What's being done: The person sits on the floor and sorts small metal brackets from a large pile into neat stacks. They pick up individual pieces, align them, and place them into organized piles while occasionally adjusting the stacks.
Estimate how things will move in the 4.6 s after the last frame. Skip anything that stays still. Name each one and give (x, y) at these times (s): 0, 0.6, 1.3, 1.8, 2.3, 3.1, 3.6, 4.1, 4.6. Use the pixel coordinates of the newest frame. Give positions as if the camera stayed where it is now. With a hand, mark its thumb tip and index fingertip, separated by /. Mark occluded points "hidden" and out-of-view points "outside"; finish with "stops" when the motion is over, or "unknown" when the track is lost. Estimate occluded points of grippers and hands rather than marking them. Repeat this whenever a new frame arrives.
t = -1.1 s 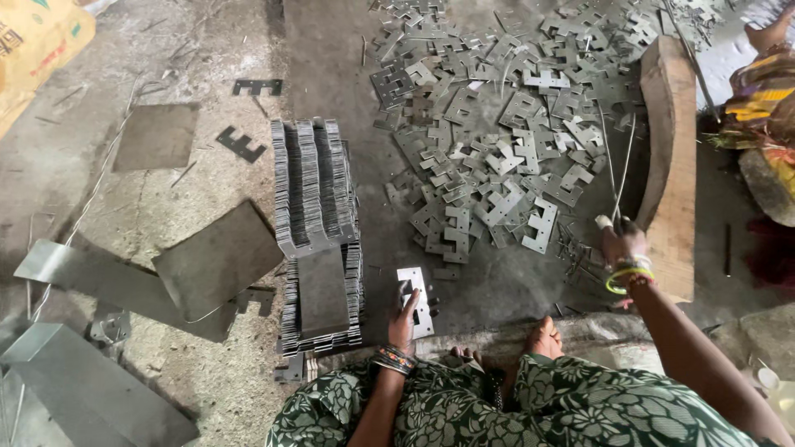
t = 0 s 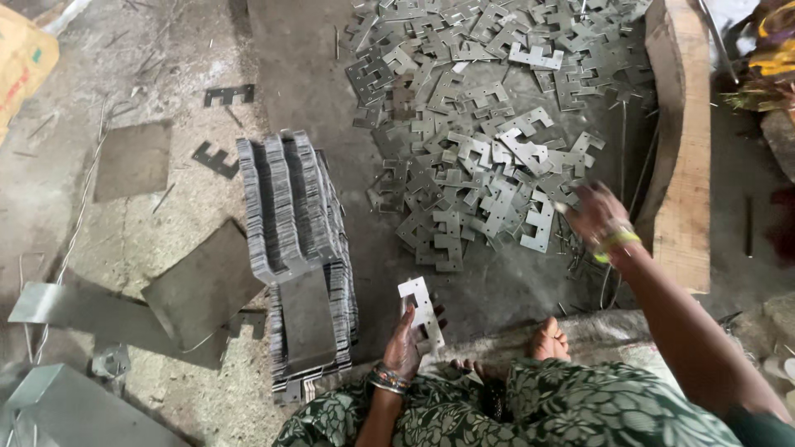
bunch of E-shaped metal plates: (422, 313) (422, 332) (435, 290) (419, 297) (420, 296) (406, 302) (415, 300) (414, 288) (291, 245)
left hand: (409, 310)/(423, 296) (408, 326)/(419, 315) (427, 291)/(433, 280) (416, 297)/(418, 289) (397, 289)/(407, 285) (382, 293)/(394, 283) (392, 291)/(410, 281) (413, 285)/(404, 266) (296, 266)/(287, 218)
right hand: (554, 204)/(565, 179) (505, 191)/(505, 169) (513, 235)/(512, 218) (477, 283)/(457, 271) (443, 265)/(445, 241) (434, 260)/(426, 249) (468, 256)/(485, 222) (449, 281)/(433, 269) (401, 260)/(402, 230)

